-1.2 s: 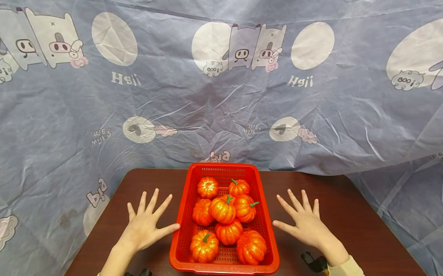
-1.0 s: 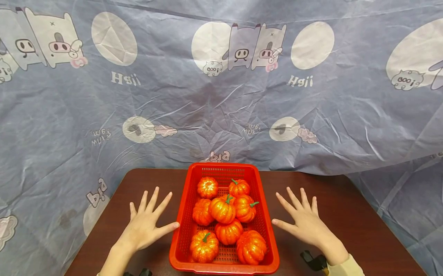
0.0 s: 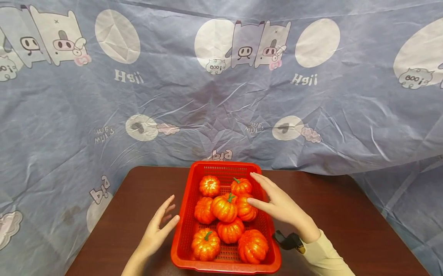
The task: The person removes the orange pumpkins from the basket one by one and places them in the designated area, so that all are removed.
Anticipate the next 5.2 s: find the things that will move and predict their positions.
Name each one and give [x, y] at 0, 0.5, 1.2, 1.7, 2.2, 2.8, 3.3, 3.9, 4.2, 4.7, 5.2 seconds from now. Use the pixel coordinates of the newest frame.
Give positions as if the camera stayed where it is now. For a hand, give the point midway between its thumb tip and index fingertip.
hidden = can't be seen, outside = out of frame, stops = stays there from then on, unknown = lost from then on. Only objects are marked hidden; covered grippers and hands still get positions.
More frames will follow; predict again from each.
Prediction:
orange pumpkin: [225, 208] [225, 208] [224, 208] [224, 209] [226, 206] [238, 191] [264, 191] [282, 194] [286, 196] [292, 198] [288, 203]
left hand: [180, 207] [187, 216] [186, 215] [186, 215] [186, 215] [186, 215] [187, 215] [183, 214] [184, 215] [183, 216] [185, 219]
right hand: [254, 187] [236, 186] [225, 203] [227, 207] [229, 202] [242, 189] [271, 188] [290, 192] [293, 193] [295, 195] [291, 199]

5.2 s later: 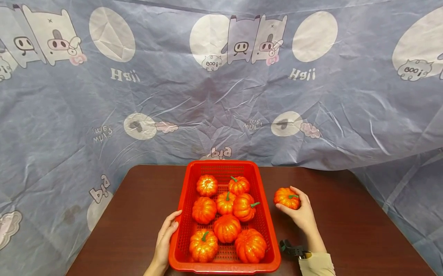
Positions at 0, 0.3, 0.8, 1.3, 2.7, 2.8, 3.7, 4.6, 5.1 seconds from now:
orange pumpkin: [251, 245] [251, 245] [251, 245] [251, 245] [251, 245] [251, 245] [249, 245] [248, 236] [267, 204]
right hand: [290, 196] [286, 198] [287, 198] [289, 195] [261, 219] [258, 223] [248, 241] [250, 234] [277, 198]

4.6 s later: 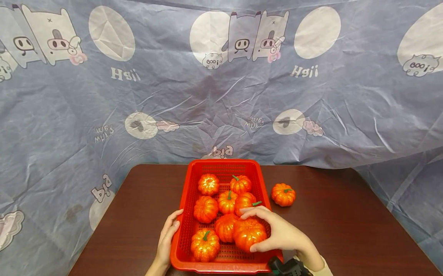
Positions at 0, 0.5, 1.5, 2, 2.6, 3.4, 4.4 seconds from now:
orange pumpkin: [250, 235] [269, 204] [293, 187] [297, 186] [303, 186] [310, 189] [311, 197]
right hand: [252, 233] [279, 197] [305, 182] [310, 186] [314, 187] [321, 191] [320, 200]

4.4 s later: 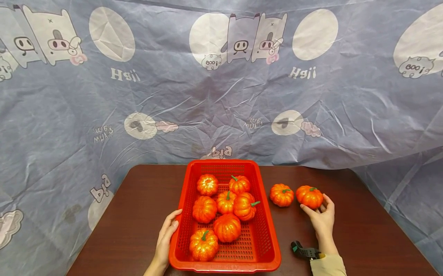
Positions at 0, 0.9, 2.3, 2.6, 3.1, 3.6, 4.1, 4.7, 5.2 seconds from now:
orange pumpkin: [245, 207] [245, 207] [245, 207] [245, 207] [245, 207] [245, 207] [245, 206] [248, 197] [273, 190]
right hand: [319, 200] [318, 201] [294, 182] [271, 186] [253, 196] [245, 204] [246, 205] [254, 194] [285, 185]

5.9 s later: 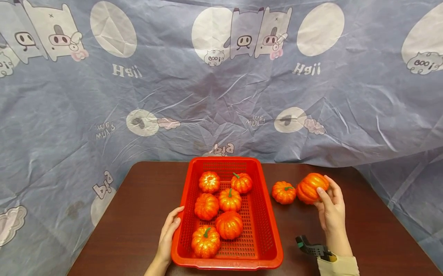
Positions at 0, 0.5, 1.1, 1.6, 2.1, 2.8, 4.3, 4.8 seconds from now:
orange pumpkin: [313, 189] [333, 193] [338, 202] [335, 206] [335, 206] [334, 200] [333, 194] [333, 194]
right hand: [328, 182] [345, 189] [348, 197] [343, 204] [346, 209] [344, 204] [321, 178] [287, 171]

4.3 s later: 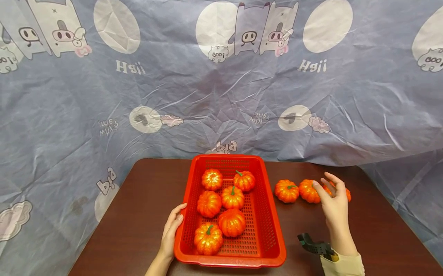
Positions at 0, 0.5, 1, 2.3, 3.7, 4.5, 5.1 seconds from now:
orange pumpkin: [232, 222] [232, 222] [232, 222] [232, 222] [234, 210] [267, 185] [301, 185]
right hand: [325, 177] [291, 170] [258, 182] [239, 213] [242, 208] [281, 184] [314, 179]

